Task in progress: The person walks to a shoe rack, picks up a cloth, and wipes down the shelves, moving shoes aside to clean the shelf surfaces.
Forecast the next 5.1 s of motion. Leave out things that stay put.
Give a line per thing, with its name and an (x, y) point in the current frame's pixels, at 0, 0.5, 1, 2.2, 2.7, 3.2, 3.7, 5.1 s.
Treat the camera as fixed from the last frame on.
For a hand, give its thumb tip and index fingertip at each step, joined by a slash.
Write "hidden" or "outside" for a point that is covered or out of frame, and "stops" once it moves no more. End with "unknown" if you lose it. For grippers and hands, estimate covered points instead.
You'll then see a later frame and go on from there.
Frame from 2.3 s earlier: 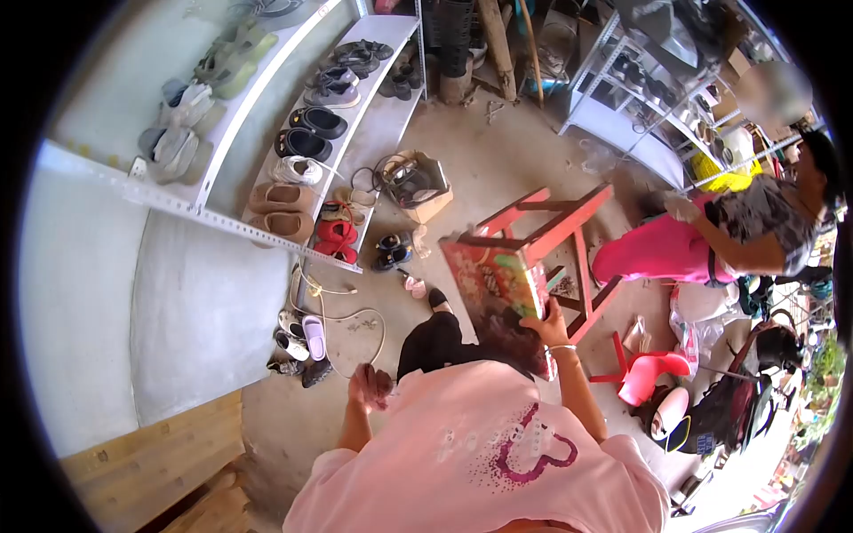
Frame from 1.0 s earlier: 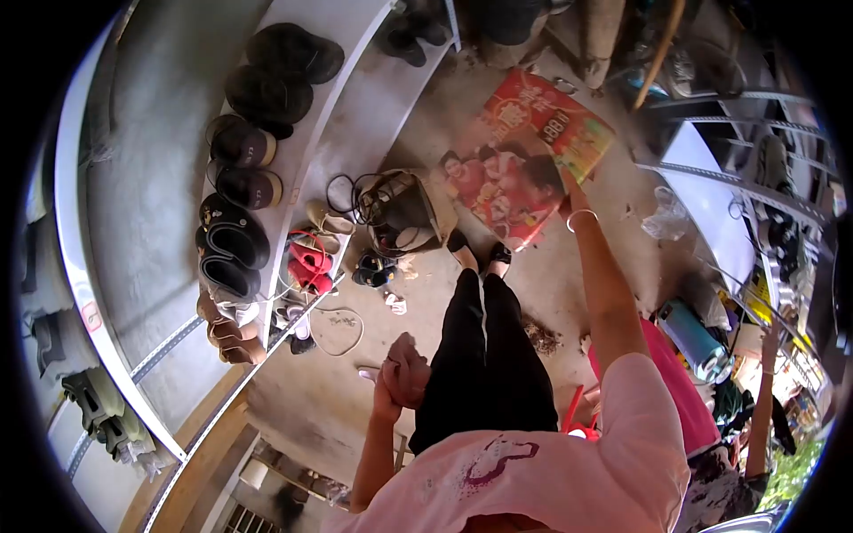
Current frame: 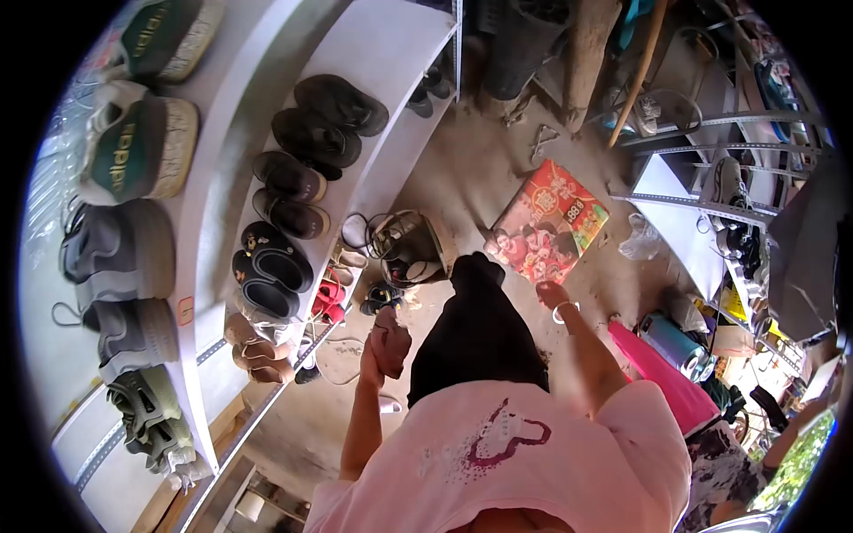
pink cloth: (391, 341) (397, 315) (460, 244) (458, 230) (509, 180) (445, 51) (324, 50) (410, 20)
left hand: (375, 333)/(390, 327) (417, 312)/(408, 303) (470, 233)/(463, 236) (457, 227)/(449, 222) (526, 195)/(518, 181) (333, 167)/(331, 171) stops
right hand: (532, 294)/(534, 290) (505, 226)/(509, 221) (549, 188)/(556, 190) (515, 188)/(519, 195) (531, 163)/(506, 163) (441, 47)/(430, 32) (312, 73)/(300, 68) (407, 34)/(397, 26)

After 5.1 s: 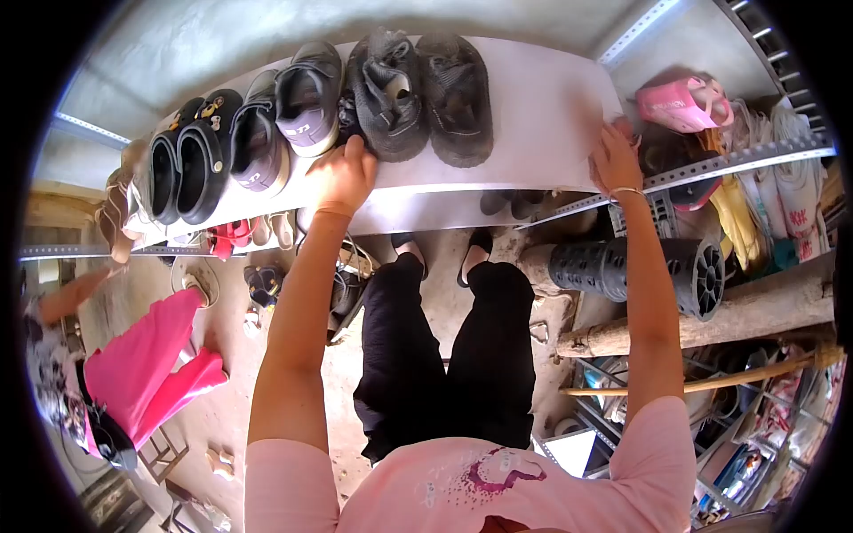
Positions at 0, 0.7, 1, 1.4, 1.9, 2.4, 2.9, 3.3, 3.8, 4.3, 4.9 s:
pink cloth: (613, 140) (581, 145) (613, 130) (611, 152) (593, 159) (589, 156) (587, 138) (583, 72) (538, 75) (588, 155) (539, 157)
right hand: (593, 145)/(597, 128) (573, 163)/(573, 137) (599, 129)/(611, 114) (584, 143)/(604, 135) (558, 155)/(579, 139) (566, 158)/(575, 144) (568, 132)/(571, 114) (571, 72)/(573, 54) (515, 80)/(507, 60) (582, 171)/(576, 152) (497, 179)/(505, 148)

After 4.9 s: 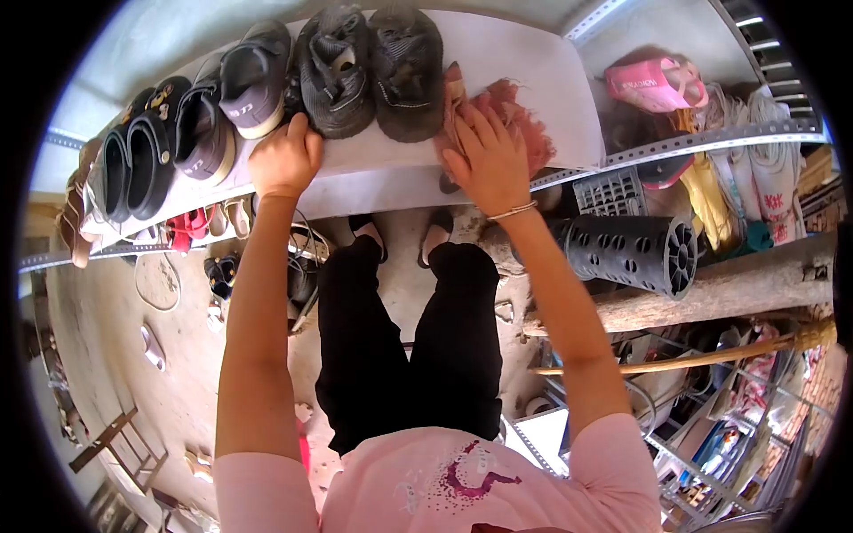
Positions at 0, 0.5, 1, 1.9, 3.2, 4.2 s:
pink cloth: (497, 129) (548, 132) (553, 133) (552, 134) (563, 80) (569, 87)
right hand: (451, 153)/(461, 121) (531, 164)/(537, 121) (522, 168)/(534, 116) (519, 168)/(533, 116) (540, 73)/(536, 62) (528, 82)/(564, 69)

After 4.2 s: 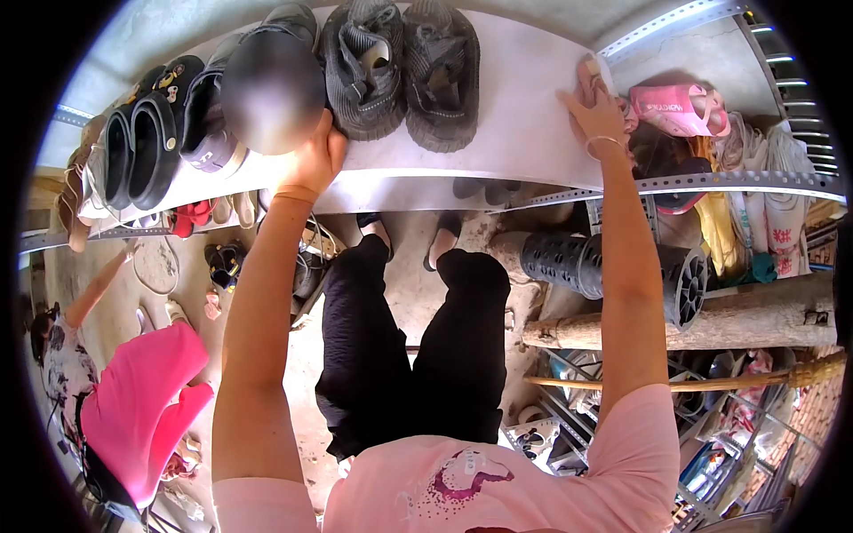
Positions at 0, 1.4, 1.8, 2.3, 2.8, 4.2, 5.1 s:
pink cloth: (600, 107) (559, 85) (578, 154) (589, 162) (542, 162) (555, 76) (570, 136)
right hand: (559, 97)/(596, 86) (528, 83)/(533, 59) (569, 170)/(573, 140) (563, 147)/(582, 134) (519, 197)/(530, 150) (527, 76)/(530, 50) (545, 148)/(556, 120)

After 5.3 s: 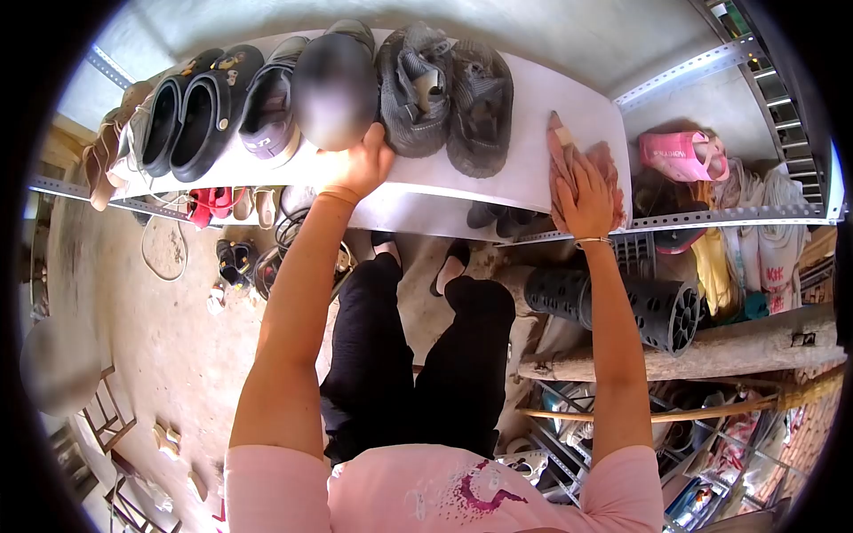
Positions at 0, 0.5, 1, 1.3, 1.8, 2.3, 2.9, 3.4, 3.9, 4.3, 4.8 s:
pink cloth: (584, 176) (586, 176) (573, 173) (575, 177) (575, 178) (574, 181) (576, 184) (579, 213) (306, 359) (322, 363) (359, 348)
pair of black sandals: (444, 99) (444, 99) (444, 99) (444, 99) (444, 99) (444, 99) (444, 99) (444, 99) (442, 94) (469, 86) (613, 131)
left hand: (381, 143)/(376, 138) (382, 142)/(374, 139) (380, 146)/(367, 146) (387, 149)/(374, 150) (387, 148)/(373, 147) (386, 148)/(373, 149) (388, 152)/(374, 153) (373, 170)/(376, 171) (308, 344)/(330, 333) (313, 343)/(339, 336) (368, 329)/(367, 315)
right hand: (561, 183)/(573, 159) (562, 181)/(572, 161) (566, 177)/(574, 158) (569, 181)/(575, 161) (569, 181)/(572, 159) (569, 182)/(573, 161) (568, 186)/(571, 163) (590, 190)/(587, 181) (415, 109)/(472, 118) (498, 84)/(512, 75) (637, 155)/(647, 148)

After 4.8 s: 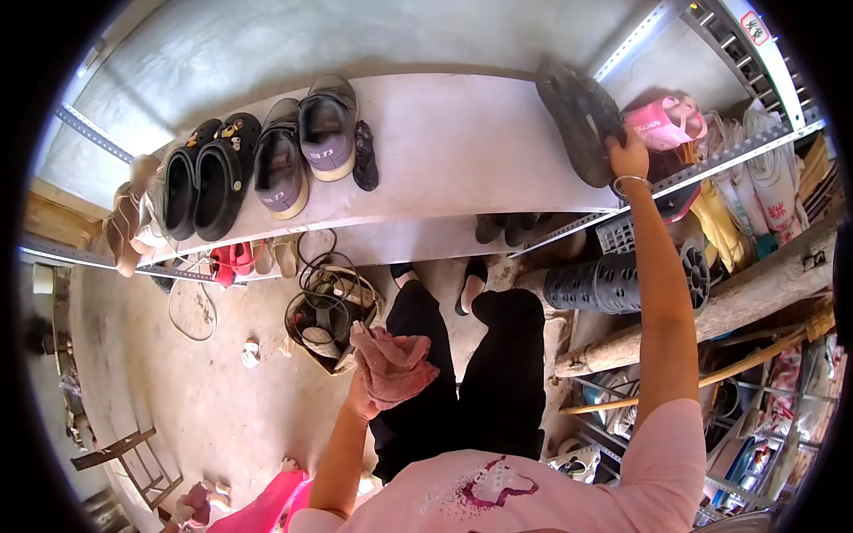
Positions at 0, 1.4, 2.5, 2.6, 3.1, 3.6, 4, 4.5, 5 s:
pink cloth: (393, 365) (404, 364) (432, 184) (441, 181) (476, 113) (411, 122) (371, 249) (363, 238) (457, 129)
left hand: (399, 348)/(396, 334) (397, 358)/(397, 334) (437, 188)/(432, 162) (452, 185)/(440, 155) (508, 101)/(505, 85) (428, 108)/(416, 95) (357, 254)/(358, 234) (366, 233)/(325, 196) (503, 110)/(497, 93)
right hand: (608, 136)/(617, 127) (508, 183)/(504, 179) (571, 154)/(576, 156) stops

